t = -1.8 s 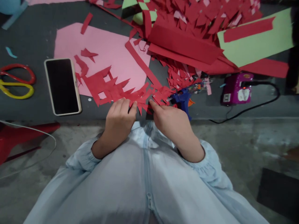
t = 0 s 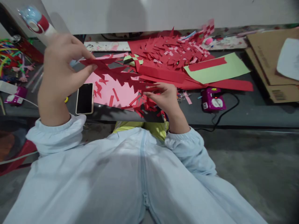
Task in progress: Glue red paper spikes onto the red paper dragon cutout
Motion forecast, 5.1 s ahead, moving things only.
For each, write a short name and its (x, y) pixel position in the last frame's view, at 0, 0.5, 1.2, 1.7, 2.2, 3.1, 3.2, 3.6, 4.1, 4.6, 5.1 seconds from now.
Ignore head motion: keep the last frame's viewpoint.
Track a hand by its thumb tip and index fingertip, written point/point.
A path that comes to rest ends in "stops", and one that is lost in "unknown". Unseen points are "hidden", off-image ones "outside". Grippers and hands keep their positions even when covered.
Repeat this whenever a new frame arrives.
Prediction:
red paper dragon cutout: (119, 75) (114, 96) (112, 94) (111, 95) (113, 95) (113, 96) (113, 96) (111, 94) stops
blue hot glue gun: (166, 106) (166, 106) (166, 106) (166, 106) (166, 106) (166, 106) (166, 106) (166, 106) (168, 107) (170, 107) (178, 110)
left hand: (97, 63)/(93, 61) (98, 83)/(98, 83) (114, 105)/(117, 104) (126, 116)/(125, 114) (117, 105)/(116, 99) (116, 106)/(117, 100) (116, 107)/(116, 99) (116, 106)/(117, 100) (122, 110)/(123, 104) (142, 106)/(144, 105) (151, 106)/(150, 100)
right hand: (144, 94)/(145, 90) (136, 104)/(135, 105) (130, 116)/(130, 116) (136, 115)/(134, 117) (135, 113)/(136, 117) (131, 113)/(130, 117) (131, 113)/(131, 117) (149, 108)/(151, 113) (163, 111)/(174, 110) (167, 111)/(174, 110) (175, 116)/(180, 112)

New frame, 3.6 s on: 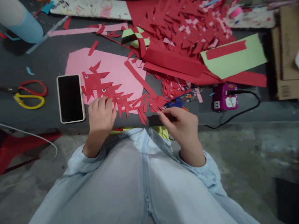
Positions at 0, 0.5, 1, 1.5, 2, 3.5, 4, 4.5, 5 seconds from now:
blue hot glue gun: (176, 104) (176, 106) (178, 106) (190, 112) (239, 122) (193, 115) (200, 116) (173, 116) (159, 114)
small red spiky paper piece: hidden hidden hidden hidden hidden (142, 113) (149, 115) (141, 121) (133, 120)
left hand: (115, 108)/(114, 100) (122, 113)/(124, 106) (149, 108)/(149, 105) (158, 107)/(155, 98) (155, 103)/(155, 101) (132, 120)/(135, 120) (144, 121)/(145, 121) (136, 125)/(137, 122) (130, 125)/(130, 126)
right hand: (159, 113)/(160, 118) (170, 112)/(182, 108) (175, 112)/(181, 109) (187, 119)/(189, 112) (230, 127)/(218, 123) (180, 120)/(170, 122) (188, 122)/(182, 128) (164, 123)/(165, 131) (151, 121)/(156, 133)

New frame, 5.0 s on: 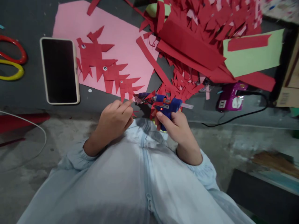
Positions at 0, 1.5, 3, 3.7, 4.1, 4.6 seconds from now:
blue hot glue gun: (166, 106) (165, 105) (193, 105) (187, 104) stops
small red spiky paper piece: (134, 109) (133, 109) (140, 108) (148, 111) (141, 101) (158, 102)
left hand: (129, 115)/(129, 115) (129, 115)/(130, 115) (140, 109)/(138, 106) (140, 117)/(146, 121) (140, 102)/(131, 95) (133, 104)/(121, 95)
right hand: (155, 112)/(157, 125) (155, 113)/(159, 126) (186, 113)/(194, 110) (160, 100)/(155, 117) (167, 94)/(152, 98) (166, 97)/(164, 101)

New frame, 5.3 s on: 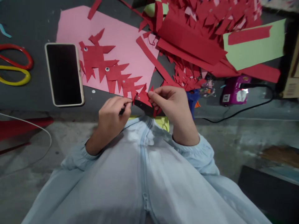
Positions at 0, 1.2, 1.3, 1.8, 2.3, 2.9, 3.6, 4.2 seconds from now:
small red spiky paper piece: (143, 97) (144, 94) (143, 94) (140, 93) (139, 93) (140, 93) (139, 92) (139, 91)
left hand: (128, 104)/(131, 104) (128, 123)/(130, 128) (129, 120)/(131, 124) (131, 109)/(136, 106) (130, 108)/(137, 104) (134, 107)/(138, 102) (132, 105)/(137, 100) (136, 101)/(138, 98)
right hand: (147, 92)/(151, 99) (147, 93)/(151, 94) (146, 94)/(149, 93) (143, 95)/(146, 94) stops

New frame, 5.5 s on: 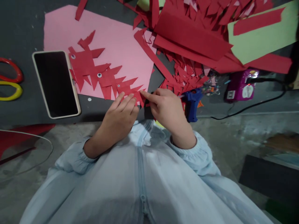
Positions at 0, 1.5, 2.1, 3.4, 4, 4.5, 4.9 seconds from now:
red paper dragon cutout: (107, 77) (106, 80) (107, 85) (111, 85) (125, 78) (141, 99) (146, 101)
small red spiky paper piece: (137, 96) (136, 97) (137, 101) (138, 104) hidden hidden hidden
left hand: (134, 114)/(137, 108) (138, 114)/(139, 110) (116, 141)/(113, 140) (66, 49)/(65, 48) (60, 56)/(69, 61) (103, 90)/(106, 93) (110, 93)/(115, 91)
right hand: (152, 98)/(140, 93) (156, 100)/(147, 94) (152, 102)/(156, 104) (147, 102)/(153, 87) (176, 87)/(169, 86) (182, 113)/(171, 115) (185, 120)/(175, 119)

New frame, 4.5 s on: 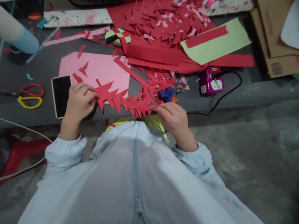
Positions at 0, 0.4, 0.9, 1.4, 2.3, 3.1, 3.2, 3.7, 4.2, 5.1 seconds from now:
left hand: (95, 97)/(99, 99) (97, 97)/(102, 96) (146, 117)/(149, 110) (146, 115)/(150, 109) (148, 114)/(151, 112) (141, 114)/(143, 112) (140, 115)/(143, 113) (121, 116)/(126, 117) (98, 102)/(95, 96) (99, 96)/(97, 89)
right hand: (159, 110)/(153, 113) (163, 115)/(158, 117) (153, 117)/(151, 114) (154, 118)/(152, 121) (193, 120)/(194, 121) (152, 114)/(151, 116) (153, 115)/(152, 118) (156, 120)/(165, 126) (149, 106)/(155, 111) (153, 106)/(156, 110)

